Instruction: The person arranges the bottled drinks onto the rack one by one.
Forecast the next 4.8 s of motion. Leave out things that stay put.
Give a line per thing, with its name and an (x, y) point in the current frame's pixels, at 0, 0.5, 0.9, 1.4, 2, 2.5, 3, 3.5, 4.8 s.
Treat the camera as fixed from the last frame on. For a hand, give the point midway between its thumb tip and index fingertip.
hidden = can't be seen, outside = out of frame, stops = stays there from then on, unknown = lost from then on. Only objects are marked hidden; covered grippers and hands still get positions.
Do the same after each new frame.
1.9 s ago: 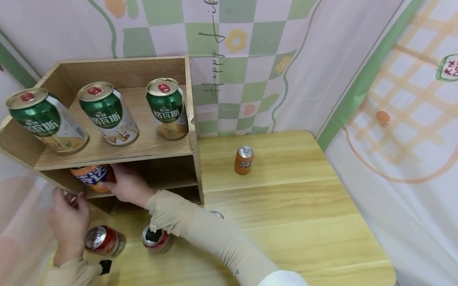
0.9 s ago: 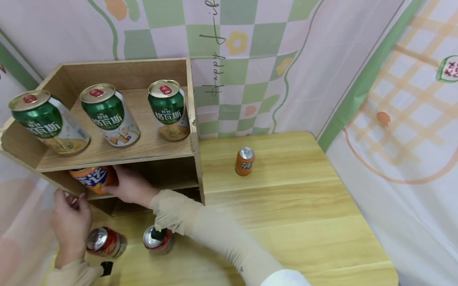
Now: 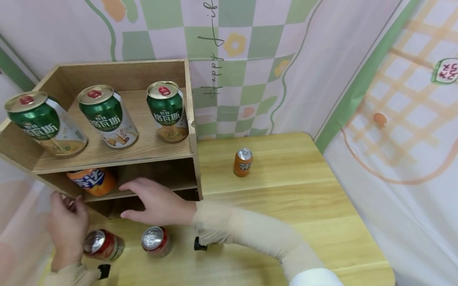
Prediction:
right hand: (130, 201) (139, 214) (154, 210) (183, 204) (226, 173) (251, 146) (254, 142) (251, 152) (250, 159)

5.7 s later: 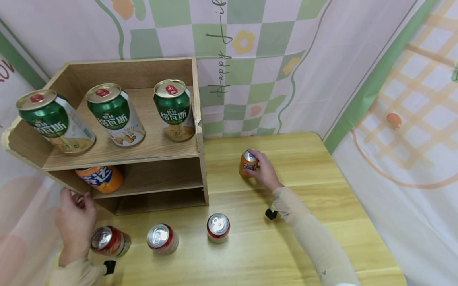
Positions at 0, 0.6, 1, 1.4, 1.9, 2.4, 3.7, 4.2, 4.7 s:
orange Fanta can: (248, 164) (248, 165) (248, 168) (250, 167) (250, 167) (246, 171) (223, 192) (206, 198) (189, 198)
right hand: (256, 160) (256, 162) (255, 163) (257, 162) (256, 163) (252, 167) (227, 194) (211, 198) (193, 196)

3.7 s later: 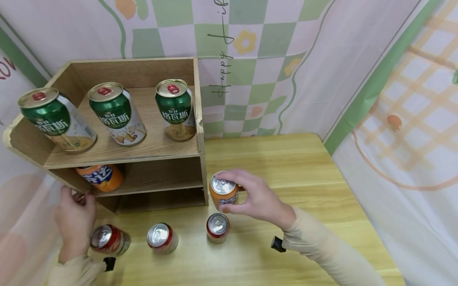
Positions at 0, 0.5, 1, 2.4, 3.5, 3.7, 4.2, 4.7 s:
orange Fanta can: (224, 191) (207, 198) (190, 197) (154, 182) (147, 174) (144, 173) (140, 171) (136, 171)
right hand: (228, 194) (211, 198) (193, 195) (156, 181) (150, 167) (148, 165) (142, 163) (140, 162)

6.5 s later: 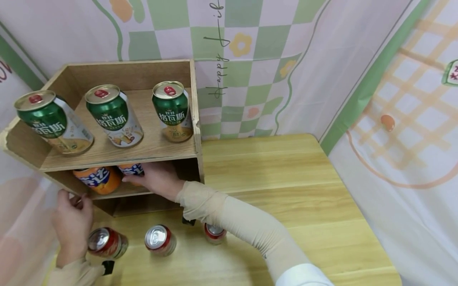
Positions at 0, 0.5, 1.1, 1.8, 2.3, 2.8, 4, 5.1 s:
right hand: (135, 162) (139, 166) (140, 164) (141, 163) (141, 163) (146, 166) (206, 201) (227, 230)

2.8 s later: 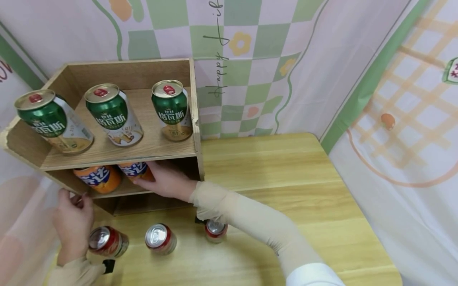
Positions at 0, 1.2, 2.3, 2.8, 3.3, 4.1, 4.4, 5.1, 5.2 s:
red soda can: (216, 230) (216, 230) (216, 230) (216, 230) (214, 227) (209, 221) (203, 214) (184, 210) (183, 209)
right hand: (145, 165) (206, 200) (227, 229) (225, 233) (222, 231) (216, 221) (210, 215) (191, 211) (189, 210)

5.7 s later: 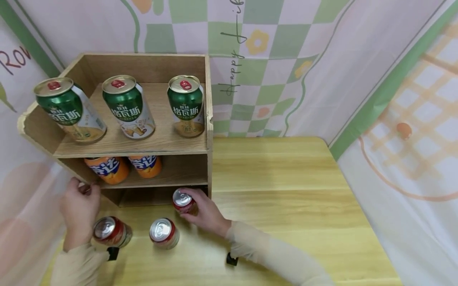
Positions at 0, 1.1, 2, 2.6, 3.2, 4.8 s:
red soda can: (185, 203) (171, 197) (161, 195) (159, 195) (155, 195) hidden
right hand: (190, 202) (177, 195) (168, 193) (168, 192) (166, 189) unknown

